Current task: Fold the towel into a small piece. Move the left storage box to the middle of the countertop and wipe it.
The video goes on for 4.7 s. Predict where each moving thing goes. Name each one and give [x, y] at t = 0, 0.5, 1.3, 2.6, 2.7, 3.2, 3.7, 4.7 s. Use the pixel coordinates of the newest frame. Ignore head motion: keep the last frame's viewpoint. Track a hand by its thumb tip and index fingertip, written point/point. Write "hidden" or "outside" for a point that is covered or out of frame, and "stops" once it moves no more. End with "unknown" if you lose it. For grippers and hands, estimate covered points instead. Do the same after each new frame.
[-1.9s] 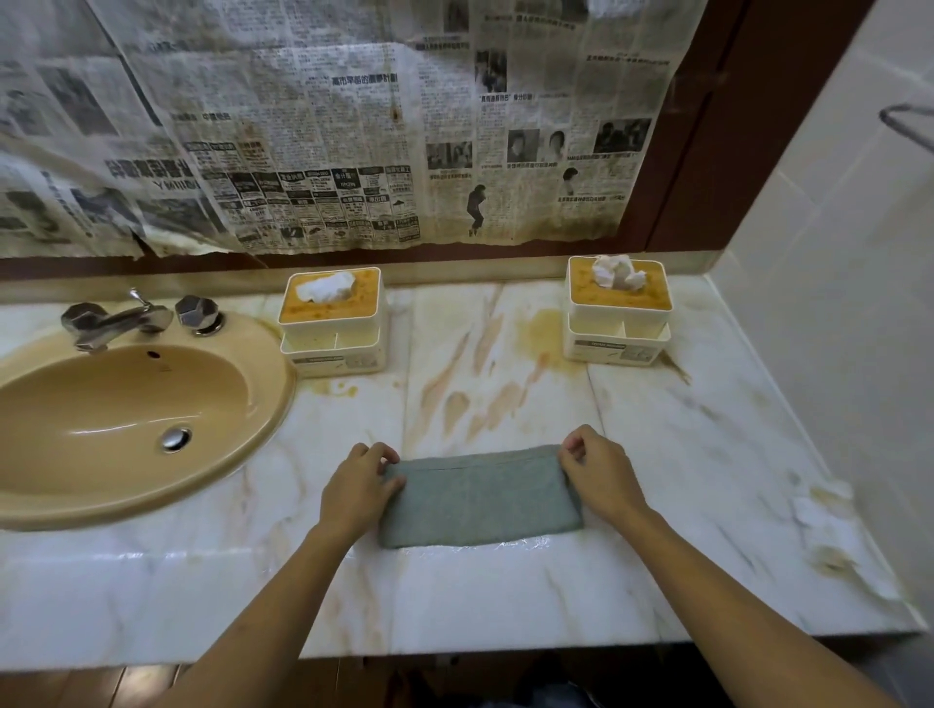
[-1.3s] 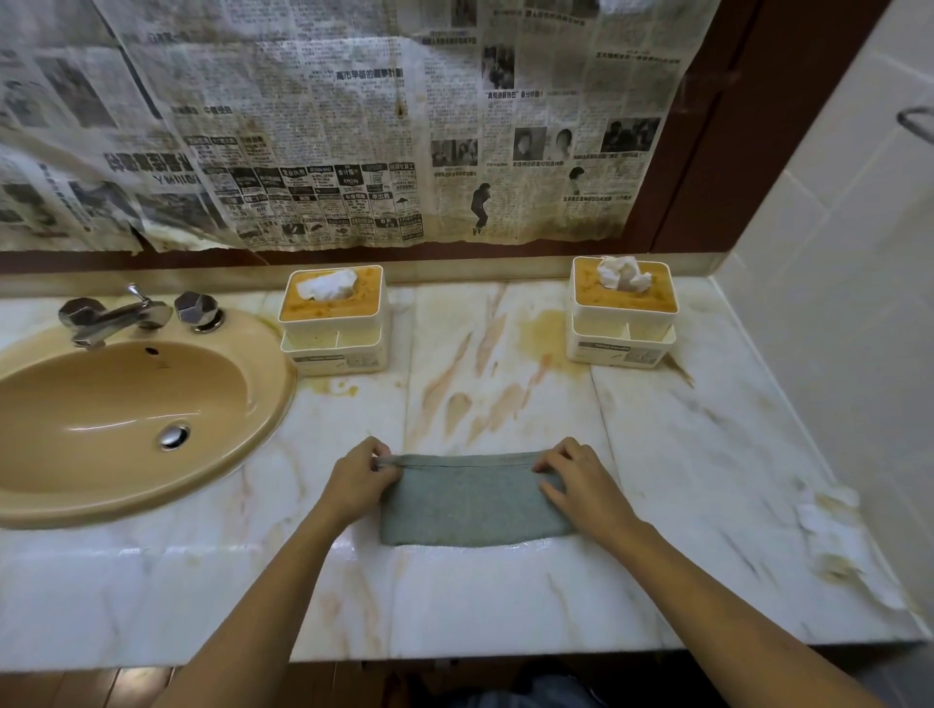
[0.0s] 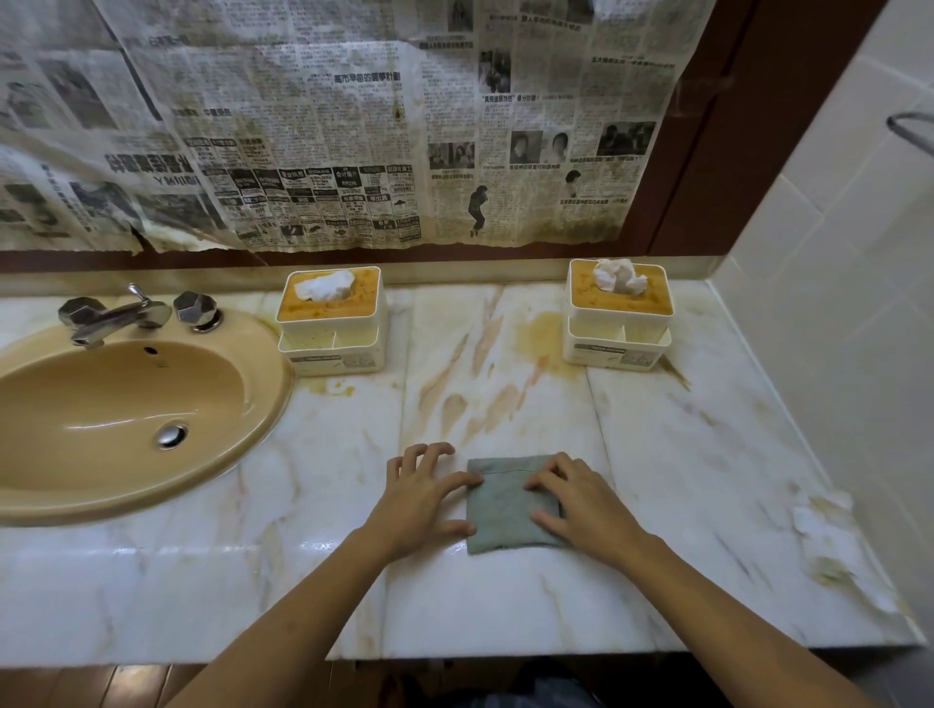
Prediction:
grey-green towel: [514, 504] [527, 518] [527, 518] [527, 518] [527, 518] [527, 518] [521, 520] [526, 474]
white tissue storage box with wooden lid: [333, 321] [333, 321] [333, 321] [415, 381] [423, 390] [430, 398] [433, 404] [430, 393]
left hand: [476, 526]/[477, 476] [463, 490]/[462, 471] [271, 300]/[277, 299] [343, 369]/[362, 361] [350, 378]/[370, 370] [394, 373]/[400, 372] [454, 363]/[438, 380] [429, 348]/[410, 372]
right hand: [532, 513]/[527, 485] [517, 479]/[520, 478] [386, 299]/[385, 299] [479, 368]/[458, 370] [497, 379]/[471, 378] [518, 418]/[506, 408] [505, 491]/[525, 473] [517, 455]/[530, 444]

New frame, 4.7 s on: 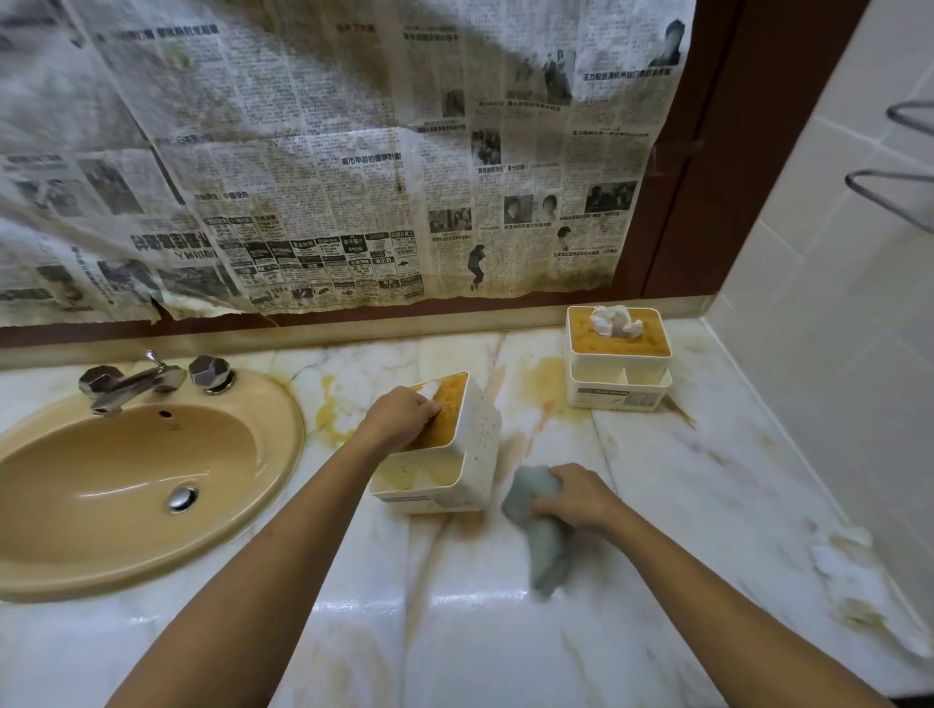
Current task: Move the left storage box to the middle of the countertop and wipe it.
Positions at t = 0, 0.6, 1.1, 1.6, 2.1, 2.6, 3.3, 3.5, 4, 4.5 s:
grey-green towel: [540, 523] [469, 492] [477, 438] [485, 431] [479, 439] [516, 428] [484, 439] [487, 474] [551, 454] [538, 457]
white tissue storage box with wooden lid: [441, 447] [451, 445] [437, 448] [442, 450] [441, 453] [446, 457] [451, 439] [457, 429] [433, 450] [429, 453]
left hand: [437, 402]/[420, 427] [454, 406]/[436, 426] [445, 399]/[425, 418] [447, 396]/[422, 415] [449, 396]/[426, 418] [451, 401]/[428, 423] [451, 392]/[431, 410] [447, 393]/[428, 415] [444, 435]/[433, 450] [438, 448]/[421, 464]
right hand: [530, 505]/[541, 493] [479, 458]/[469, 460] [464, 430]/[469, 407] [475, 426]/[477, 410] [471, 445]/[474, 431] [515, 406]/[517, 399] [479, 426]/[481, 412] [508, 445]/[508, 446] [579, 419]/[567, 417] [555, 408]/[553, 417]

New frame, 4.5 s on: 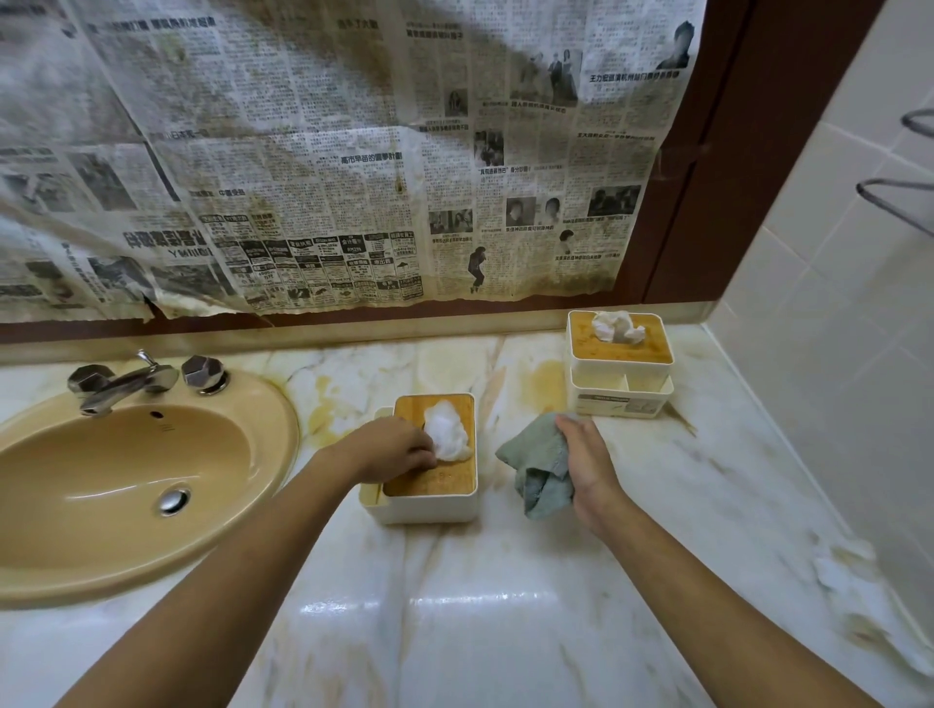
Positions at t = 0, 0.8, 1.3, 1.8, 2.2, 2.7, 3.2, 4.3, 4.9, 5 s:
grey-green towel: [537, 464] [534, 463] [532, 464] [529, 463] [511, 462] [478, 444] [458, 448] [467, 486] [542, 441] [538, 445]
white tissue storage box with wooden lid: [426, 460] [431, 461] [432, 461] [431, 456] [450, 438] [445, 440] [448, 444] [461, 438] [423, 455] [420, 452]
left hand: [436, 455]/[418, 471] [436, 402]/[431, 421] [433, 414]/[423, 412] [440, 433]/[443, 434] [433, 402]/[427, 402] [445, 408]/[433, 417] [446, 416]/[432, 418] [448, 409]/[442, 416] [422, 445]/[433, 435] [410, 447]/[434, 450]
right hand: [556, 416]/[554, 425] [552, 418]/[548, 427] [551, 419]/[544, 428] [544, 419]/[538, 428] [522, 429]/[516, 427] [473, 439]/[476, 409] [463, 465]/[451, 435] [484, 499]/[466, 481] [552, 421]/[540, 413] [548, 427]/[536, 419]

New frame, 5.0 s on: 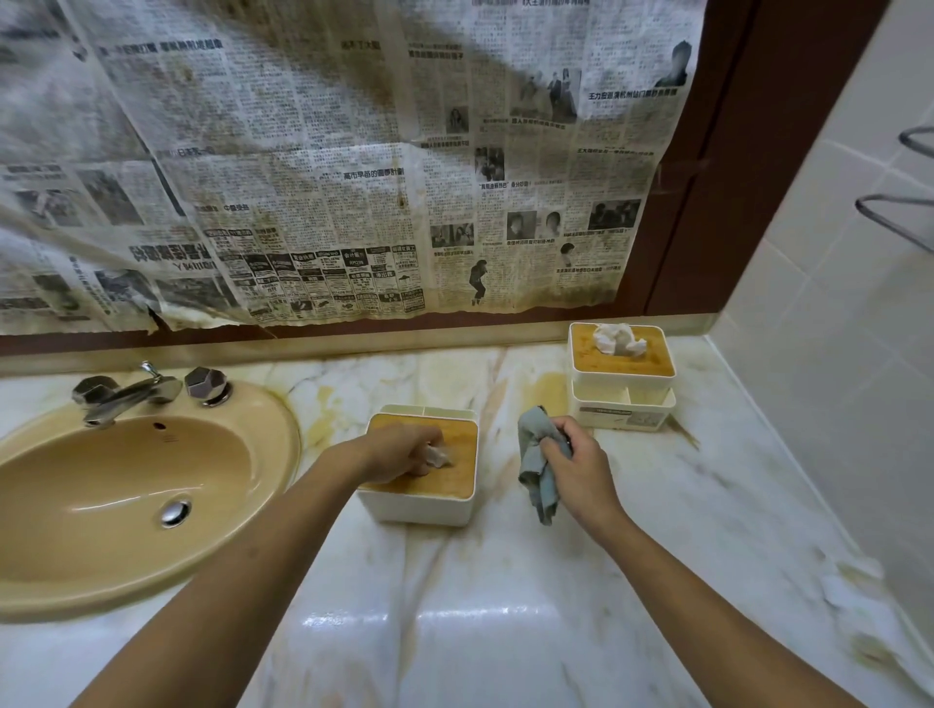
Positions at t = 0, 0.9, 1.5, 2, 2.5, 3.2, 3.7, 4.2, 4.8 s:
grey-green towel: [539, 460] [527, 468] [527, 482] [524, 482] [526, 481] [492, 439] [468, 442] [457, 455] [496, 420]
white tissue storage box with wooden lid: [420, 466] [423, 473] [423, 473] [427, 474] [422, 472] [448, 470] [448, 473] [451, 474] [456, 467]
left hand: [410, 461]/[434, 463] [456, 436]/[436, 450] [450, 456]/[429, 476] [431, 446]/[403, 469] [450, 455]/[437, 473] [440, 432]/[414, 452] [443, 435]/[418, 448] [444, 440]/[421, 451] [453, 429]/[428, 445]
right hand: [549, 441]/[537, 433] [535, 448]/[524, 442] [534, 459]/[525, 449] [530, 461]/[519, 450] [531, 457]/[521, 448] [490, 434]/[482, 416] [476, 453]/[462, 432] [467, 478]/[450, 451] [500, 429]/[491, 410]

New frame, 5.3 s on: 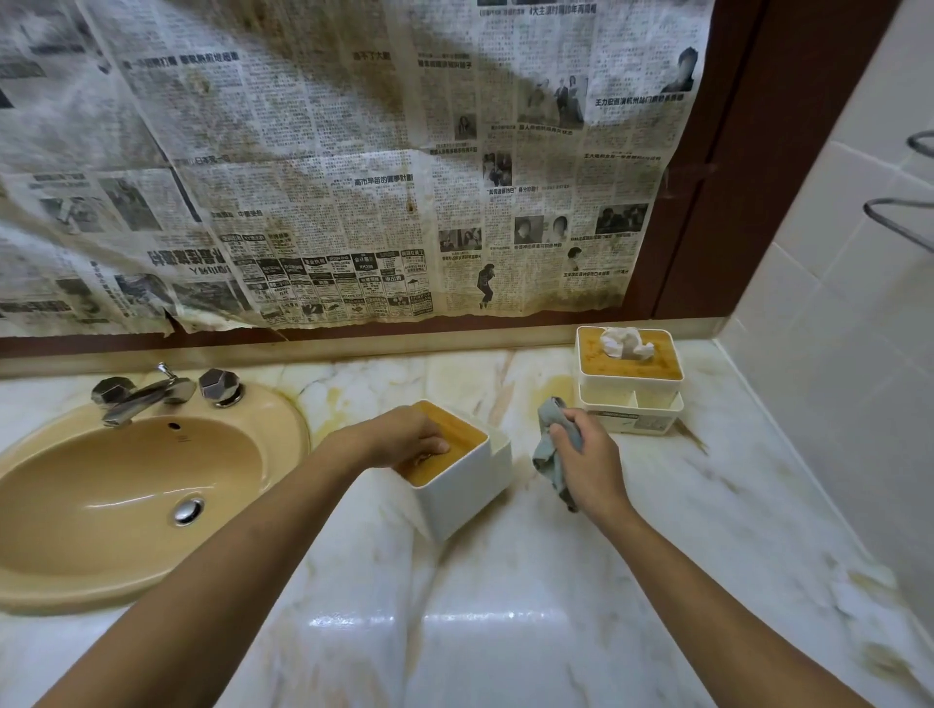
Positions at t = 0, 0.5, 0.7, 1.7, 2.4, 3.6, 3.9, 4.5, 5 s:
grey-green towel: [553, 448] [534, 466] [535, 465] [534, 467] [529, 469] [531, 462] [511, 433] [513, 398] [517, 387]
white tissue storage box with wooden lid: [450, 467] [441, 478] [441, 478] [442, 478] [443, 480] [443, 461] [448, 442] [457, 442] [462, 451]
left hand: [445, 444]/[421, 455] [436, 480]/[424, 486] [432, 471]/[429, 479] [426, 449]/[426, 459] [398, 445]/[400, 435] [422, 417]/[417, 444] [428, 406]/[409, 431] [432, 405]/[416, 428] [439, 407]/[420, 431]
right hand: [558, 423]/[554, 413] [535, 442]/[529, 435] [536, 440]/[529, 436] [535, 442]/[527, 435] [530, 442]/[522, 436] [537, 439]/[538, 417] [508, 432]/[510, 398] [515, 403]/[511, 369] [525, 383]/[519, 357]

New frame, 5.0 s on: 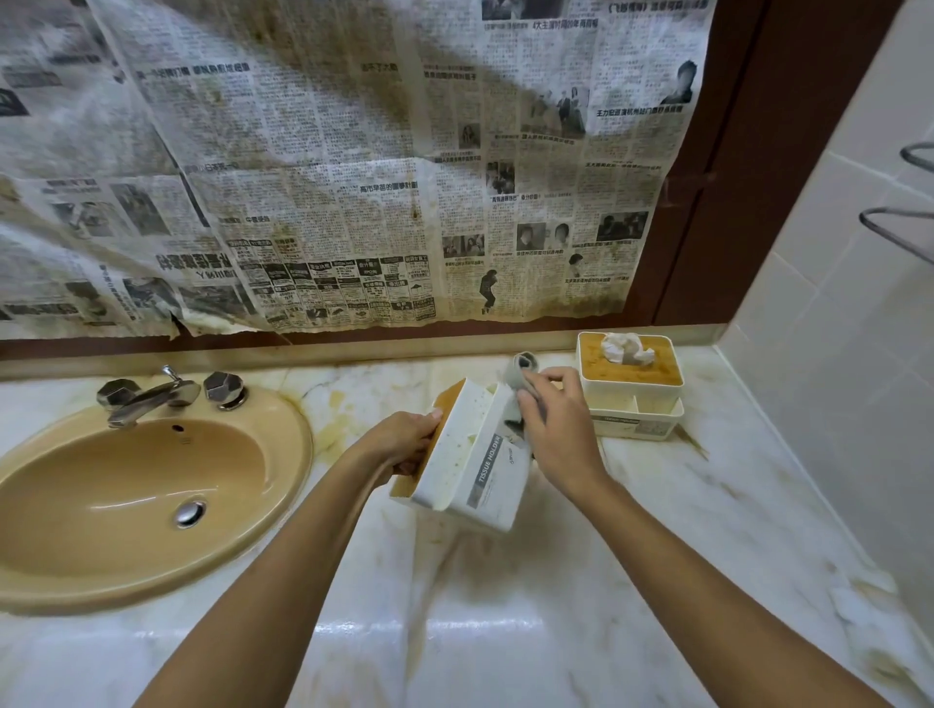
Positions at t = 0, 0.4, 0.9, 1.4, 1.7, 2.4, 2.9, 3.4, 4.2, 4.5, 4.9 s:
grey-green towel: [520, 391] [474, 483] [548, 452] [540, 459] [528, 438] [484, 337] [458, 314] [456, 348] [466, 356] [466, 365] [460, 411]
white tissue storage box with wooden lid: [464, 454] [455, 465] [445, 465] [446, 463] [446, 458] [437, 466] stops
left hand: [442, 411]/[423, 434] [443, 419]/[419, 443] [448, 415]/[420, 443] [450, 428]/[454, 434] [458, 426]/[453, 444] [446, 316]/[442, 312] [410, 251]/[414, 268] [418, 352]/[430, 314] [405, 332]/[423, 330] [426, 362]/[424, 325] [424, 404]/[424, 369]
right hand: [527, 387]/[521, 361] [481, 493]/[461, 468] [561, 422]/[548, 424] [544, 422]/[534, 424] [532, 423]/[523, 404] [496, 304]/[507, 267] [492, 262]/[491, 274] [489, 353]/[483, 311] [524, 344]/[487, 343] [487, 360]/[486, 311] [485, 396]/[476, 385]

